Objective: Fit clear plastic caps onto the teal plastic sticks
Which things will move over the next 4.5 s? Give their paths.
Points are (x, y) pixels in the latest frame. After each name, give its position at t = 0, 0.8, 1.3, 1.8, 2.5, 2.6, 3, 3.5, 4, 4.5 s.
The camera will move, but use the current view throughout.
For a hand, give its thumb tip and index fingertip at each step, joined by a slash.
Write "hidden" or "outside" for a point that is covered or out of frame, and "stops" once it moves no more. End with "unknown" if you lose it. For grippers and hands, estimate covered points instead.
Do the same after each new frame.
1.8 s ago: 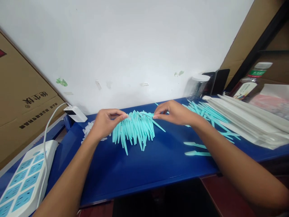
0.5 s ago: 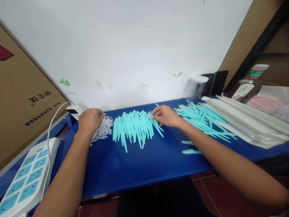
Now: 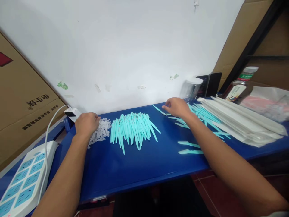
teal plastic stick: (159, 110) (149, 110) (149, 117) (154, 125) (154, 125) (154, 125) hidden hidden hidden hidden
bunch of teal plastic sticks: hidden hidden hidden (187, 116) (170, 101) (161, 102) (143, 121) (141, 124) (140, 121) (149, 116)
left hand: (101, 117)/(98, 118) (139, 122)/(140, 125) (116, 113)/(114, 117) (104, 116)/(100, 117) (120, 116)/(119, 115) (125, 116)/(123, 111) (135, 123)/(132, 122) (135, 120)/(132, 127) (134, 116)/(131, 123) (117, 108)/(117, 115)
right hand: (162, 107)/(165, 108) (142, 116)/(143, 117) (149, 116)/(144, 115) (178, 123)/(180, 110) (171, 106)/(172, 107) (164, 108)/(165, 108) (143, 127)/(150, 128) (140, 129)/(148, 130) (141, 123)/(153, 125) (150, 114)/(162, 117)

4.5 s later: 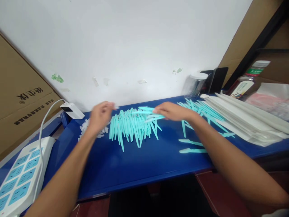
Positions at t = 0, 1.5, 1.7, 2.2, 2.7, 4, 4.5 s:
bunch of teal plastic sticks: (150, 113) (140, 114) (140, 114) (142, 114) (143, 112) (152, 104) (146, 110)
left hand: (115, 104)/(115, 111) (138, 116)/(136, 127) (137, 116)/(134, 128) (133, 115)/(127, 129) (133, 113)/(124, 126) (107, 109)/(107, 110) (139, 116)/(135, 121)
right hand: (151, 111)/(164, 114) (140, 113)/(144, 114) (140, 112)/(145, 115) (142, 109)/(148, 113) (143, 108)/(147, 108) (152, 99)/(154, 100) (147, 104)/(149, 103)

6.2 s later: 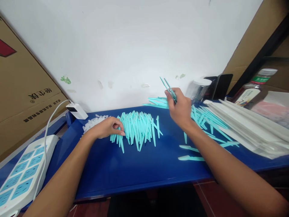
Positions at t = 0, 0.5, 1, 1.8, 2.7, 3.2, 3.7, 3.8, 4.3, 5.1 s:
bunch of teal plastic sticks: (165, 101) (163, 104) (152, 114) (155, 105) (148, 109) (158, 104) (152, 108) (150, 110) (152, 109) (150, 117)
left hand: (126, 136)/(123, 135) (108, 121)/(104, 122) (148, 127)/(152, 124) (132, 113)/(135, 119) (141, 119)/(139, 119) (111, 107)/(110, 114) (120, 109)/(120, 110) (120, 108)/(119, 107) (113, 104)/(114, 103) (144, 125)/(144, 124)
right hand: (167, 95)/(167, 94) (166, 96)/(165, 95) (154, 109)/(152, 104) (154, 105)/(153, 106) (147, 111)/(147, 110) (157, 104)/(156, 106) (149, 106)/(149, 112) (146, 109)/(147, 117) (147, 109)/(150, 119) (151, 112)/(150, 115)

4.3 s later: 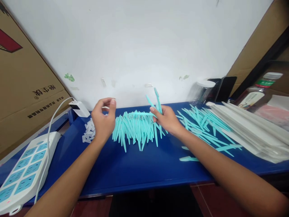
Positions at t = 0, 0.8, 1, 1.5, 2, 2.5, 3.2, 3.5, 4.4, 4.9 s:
bunch of teal plastic sticks: (155, 108) (153, 116) (154, 116) (154, 114) (163, 115) (151, 116) (147, 117) (143, 120) (152, 119) (145, 120)
left hand: (117, 102)/(117, 101) (147, 124)/(147, 123) (146, 124)/(144, 123) (149, 123)/(147, 119) (140, 118)/(147, 117) (137, 124)/(147, 118) (140, 116)/(139, 120) (131, 108)/(131, 114) (130, 109)/(129, 109) (130, 112)/(130, 115)
right hand: (150, 108)/(153, 118) (154, 112)/(153, 114) (156, 110)/(154, 113) (154, 110)/(152, 111) (163, 105)/(157, 105) (152, 111)/(152, 115) (150, 112)/(151, 117) (149, 114)/(152, 119) (147, 124)/(155, 126) (150, 119)/(153, 127)

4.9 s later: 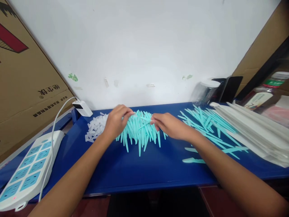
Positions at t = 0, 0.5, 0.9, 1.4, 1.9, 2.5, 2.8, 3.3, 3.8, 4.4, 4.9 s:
left hand: (133, 113)/(132, 116) (102, 110)/(99, 113) (139, 121)/(135, 124) (131, 121)/(121, 124) (122, 127)/(107, 131) (113, 114)/(109, 111) (117, 116)/(116, 111) (133, 150)/(131, 119) (127, 143)/(124, 116) (126, 138)/(120, 120) (134, 145)/(127, 117)
right hand: (153, 119)/(156, 127) (161, 118)/(166, 127) (160, 118)/(169, 126) (154, 119)/(164, 128) (151, 119)/(163, 130) (157, 113)/(164, 122) (159, 116)/(164, 120) (149, 124)/(153, 109) (138, 150)/(136, 117) (138, 142)/(138, 117) (156, 153)/(149, 115)

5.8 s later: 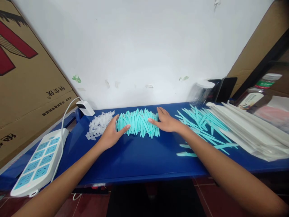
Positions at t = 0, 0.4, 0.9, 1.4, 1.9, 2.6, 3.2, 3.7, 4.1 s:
left hand: (128, 126)/(120, 115) (133, 126)/(120, 115) (124, 120)/(115, 115) (122, 123)/(115, 115) (116, 126)/(111, 121) (116, 127)/(111, 126) (121, 126)/(119, 123) (137, 132)/(126, 114) (147, 130)/(136, 112)
right hand: (149, 121)/(157, 108) (155, 120)/(166, 125) (158, 120)/(162, 120) (158, 120)/(162, 119) (158, 119)/(162, 119) (158, 120)/(161, 119) (159, 118)/(162, 119) (141, 123)/(154, 112) (145, 121)/(152, 111)

